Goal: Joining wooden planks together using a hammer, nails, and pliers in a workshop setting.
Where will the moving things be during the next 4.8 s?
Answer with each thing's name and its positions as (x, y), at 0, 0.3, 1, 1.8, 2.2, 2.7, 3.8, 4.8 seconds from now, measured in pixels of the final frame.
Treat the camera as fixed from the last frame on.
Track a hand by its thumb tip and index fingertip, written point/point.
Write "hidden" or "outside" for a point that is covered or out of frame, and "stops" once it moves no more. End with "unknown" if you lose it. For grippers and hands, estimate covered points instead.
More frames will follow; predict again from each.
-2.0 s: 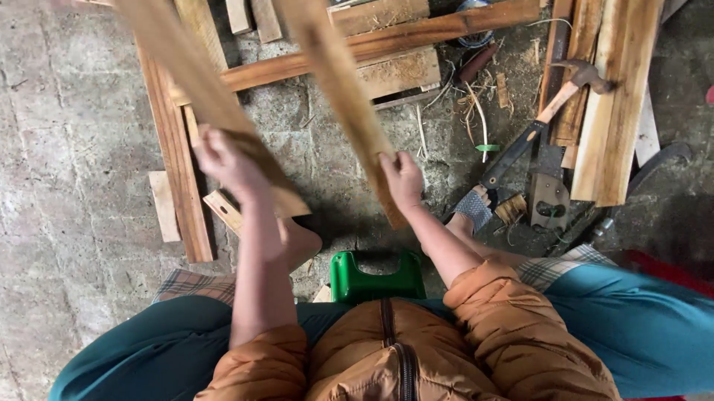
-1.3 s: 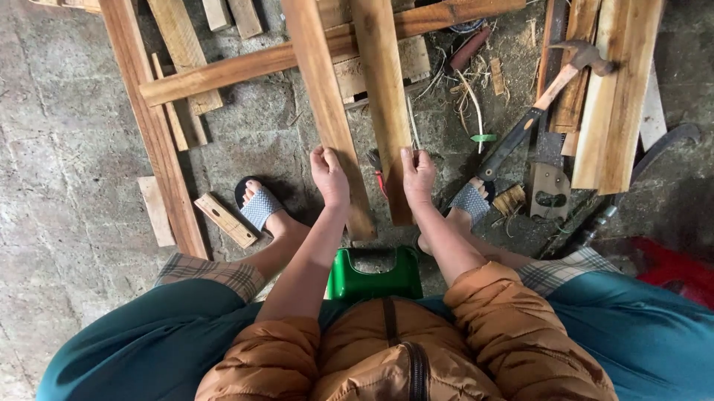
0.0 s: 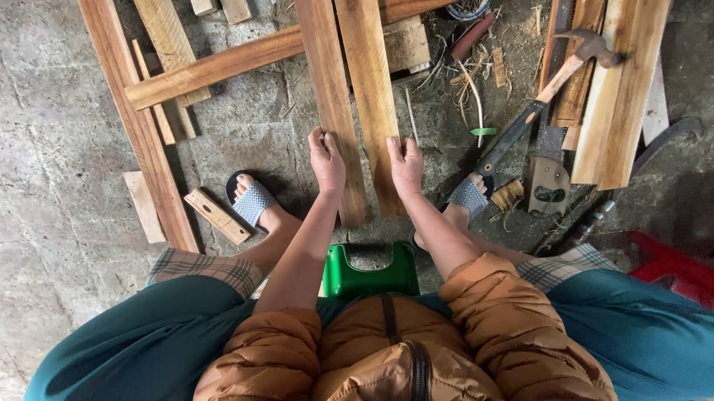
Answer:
dark brown wooden plank: (326, 65) (329, 67) (333, 69) (331, 70) (331, 66) (320, 44) (328, 38) (346, 45)
light golden wooden plank: (367, 58) (365, 61) (370, 64) (370, 65) (367, 61) (376, 23) stops
narrow reddish-brown wooden slat: (312, 36) (312, 36) (312, 36) (312, 36) (312, 36) (312, 36) (354, 6) (358, 17)
left hand: (327, 136)/(322, 130) (326, 137)/(324, 131) (334, 134)/(337, 127) (331, 128)/(328, 115) (331, 127)/(330, 116) (334, 130)/(333, 116) (343, 124)/(341, 101) (353, 123)/(350, 96)
right hand: (388, 140)/(393, 148) (382, 142)/(388, 149) (392, 141)/(399, 137) (397, 138)/(397, 135) (393, 138)/(395, 137) (440, 38)/(440, 42) (459, 0)/(450, 9) (426, 84)/(430, 92)

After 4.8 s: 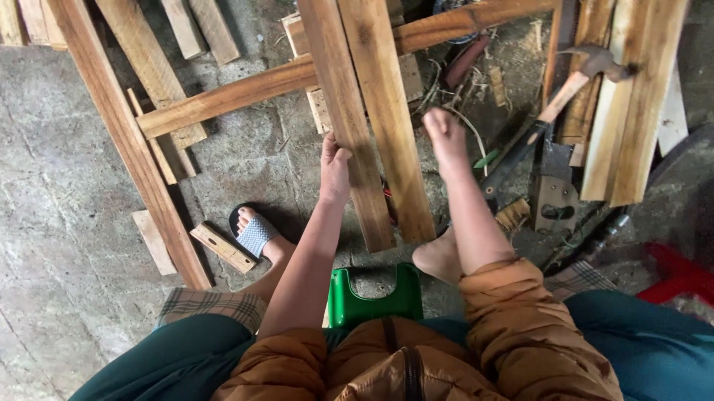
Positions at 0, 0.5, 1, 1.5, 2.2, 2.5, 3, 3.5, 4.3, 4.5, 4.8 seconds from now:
dark brown wooden plank: (337, 80) (325, 80) (328, 81) (329, 80) (326, 81) (320, 77) (323, 76) (327, 69) (337, 98) stops
light golden wooden plank: (379, 72) (376, 74) (371, 74) (367, 73) (365, 70) (359, 69) (362, 69) (365, 65) (373, 93) stops
narrow reddish-brown wooden slat: (346, 58) (346, 58) (346, 58) (346, 58) (346, 58) (346, 58) (352, 63) (314, 200) stops
left hand: (349, 157)/(344, 130) (348, 160)/(341, 136) (348, 161)/(340, 135) (332, 147)/(315, 124) (312, 100)/(296, 90) (306, 98)/(290, 85) (328, 123)/(306, 102) (340, 157)/(329, 144) stops
right hand: (422, 114)/(427, 119) (411, 124)/(409, 134) (406, 125)/(408, 129) (406, 117)/(407, 122) (393, 94)/(419, 67) (392, 91)/(415, 70) (455, 47)/(455, 49) (390, 143)/(397, 133) (397, 150)/(401, 138) stops

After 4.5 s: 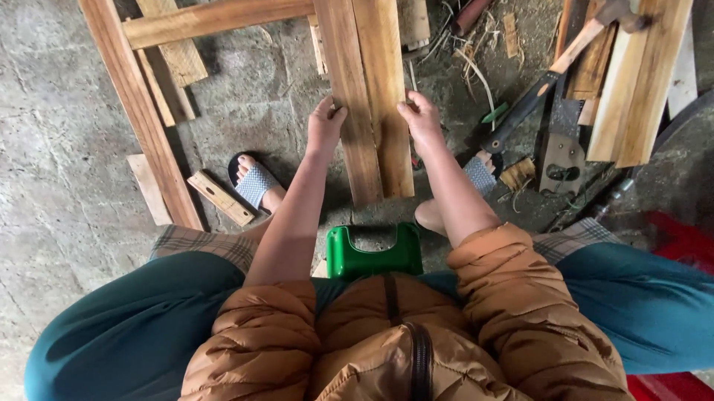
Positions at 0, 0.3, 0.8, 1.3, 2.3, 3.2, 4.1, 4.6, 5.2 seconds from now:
dark brown wooden plank: (343, 47) (342, 42) (340, 29) (338, 29) (340, 35) (341, 37) (341, 39) (340, 39) (331, 15)
light golden wooden plank: (380, 45) (379, 38) (378, 26) (378, 25) (380, 32) (381, 34) (381, 35) (380, 36) (370, 13)
left hand: (344, 108)/(336, 95) (345, 111)/(334, 95) (344, 111)/(330, 90) (344, 104)/(330, 85) (347, 107)/(341, 90) (345, 109)/(338, 89) (343, 108)/(336, 90) (344, 108)/(339, 91) (344, 103)/(349, 63)

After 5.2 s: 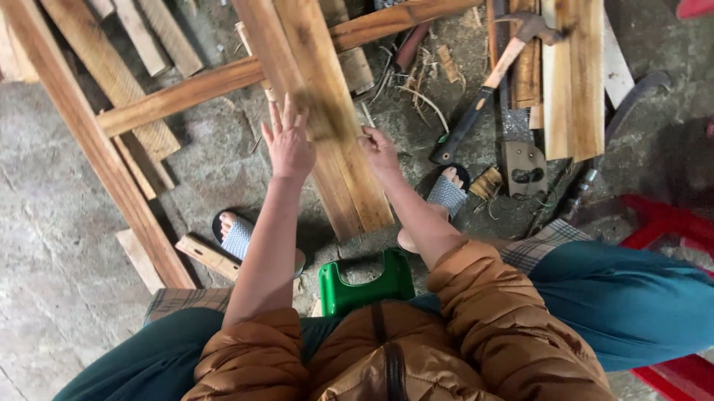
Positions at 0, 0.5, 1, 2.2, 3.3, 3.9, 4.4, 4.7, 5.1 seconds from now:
light golden wooden plank: (318, 63) (312, 50) (320, 58) stops
left hand: (308, 146)/(306, 110) (314, 128)/(290, 78) (318, 123)/(291, 71) (318, 117)/(294, 71) (315, 114)/(279, 65) (302, 109)/(257, 59) (302, 107)/(259, 59) (303, 107)/(263, 64) (304, 107)/(265, 66)
right hand: (359, 140)/(362, 130) (359, 143)/(359, 133) (391, 76)/(391, 70) outside (339, 146)/(337, 145) (340, 127)/(342, 117) (339, 112)/(327, 107) (332, 116)/(328, 110) (330, 119)/(331, 114)

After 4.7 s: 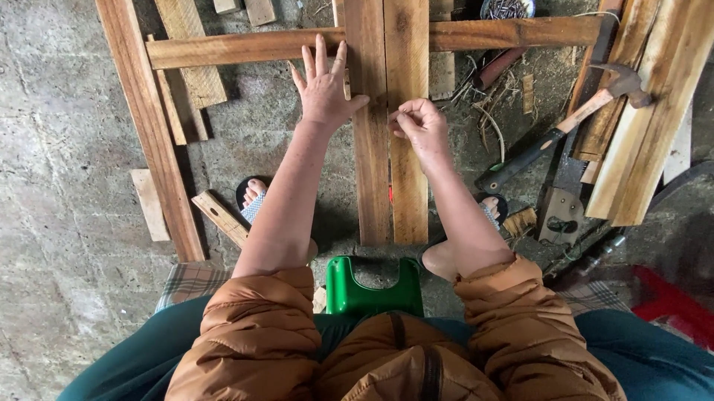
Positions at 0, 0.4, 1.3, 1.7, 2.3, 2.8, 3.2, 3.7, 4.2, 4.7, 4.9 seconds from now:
small metal nail: (394, 117) (394, 121) (395, 128) (387, 89) (370, 66) (363, 61) (354, 52) (354, 48) (366, 41) stops
left hand: (369, 98)/(343, 41) (369, 98)/(343, 43) (367, 96)/(362, 45) (369, 85)/(368, 69) (370, 72)/(366, 67) (367, 65)/(367, 63) (357, 57)/(359, 60) (357, 54)/(352, 39) (365, 44)/(364, 43) (366, 45)/(364, 50) (366, 44)/(363, 49)
right hand: (400, 119)/(399, 112) (398, 122)/(401, 117) (400, 126)/(403, 120) (397, 83)/(400, 80) (375, 63)/(378, 67) (377, 63)/(378, 60) (375, 76)/(371, 39) stops

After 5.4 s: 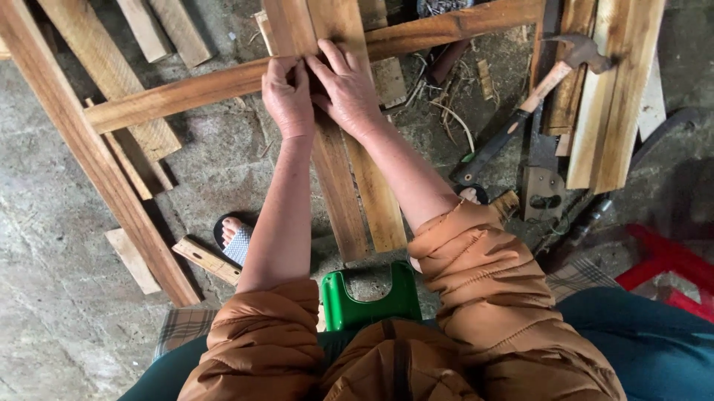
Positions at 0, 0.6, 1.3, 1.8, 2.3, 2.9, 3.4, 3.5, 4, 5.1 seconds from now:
claw hammer with wooden handle and black grip: (523, 110) (525, 107) (482, 76) (363, 102) (361, 102) (358, 109) (362, 103) (362, 102) (361, 113) (356, 112)
left hand: (299, 65)/(298, 67) (297, 64)/(299, 67) (301, 61)/(300, 64) (302, 61)/(299, 67) (303, 62)/(300, 66) (301, 64)/(300, 65) (302, 64)/(301, 68) (303, 66)/(301, 68) (320, 79)/(287, 64) (311, 98)/(302, 101)
right hand: (318, 91)/(309, 52) (512, 99)/(558, 91) (473, 76)/(476, 70) (357, 104)/(356, 91) (356, 100)/(354, 85) (354, 109)/(354, 96) (358, 104)/(358, 100) (359, 107)/(360, 98) (357, 116)/(359, 110) (344, 118)/(348, 99)

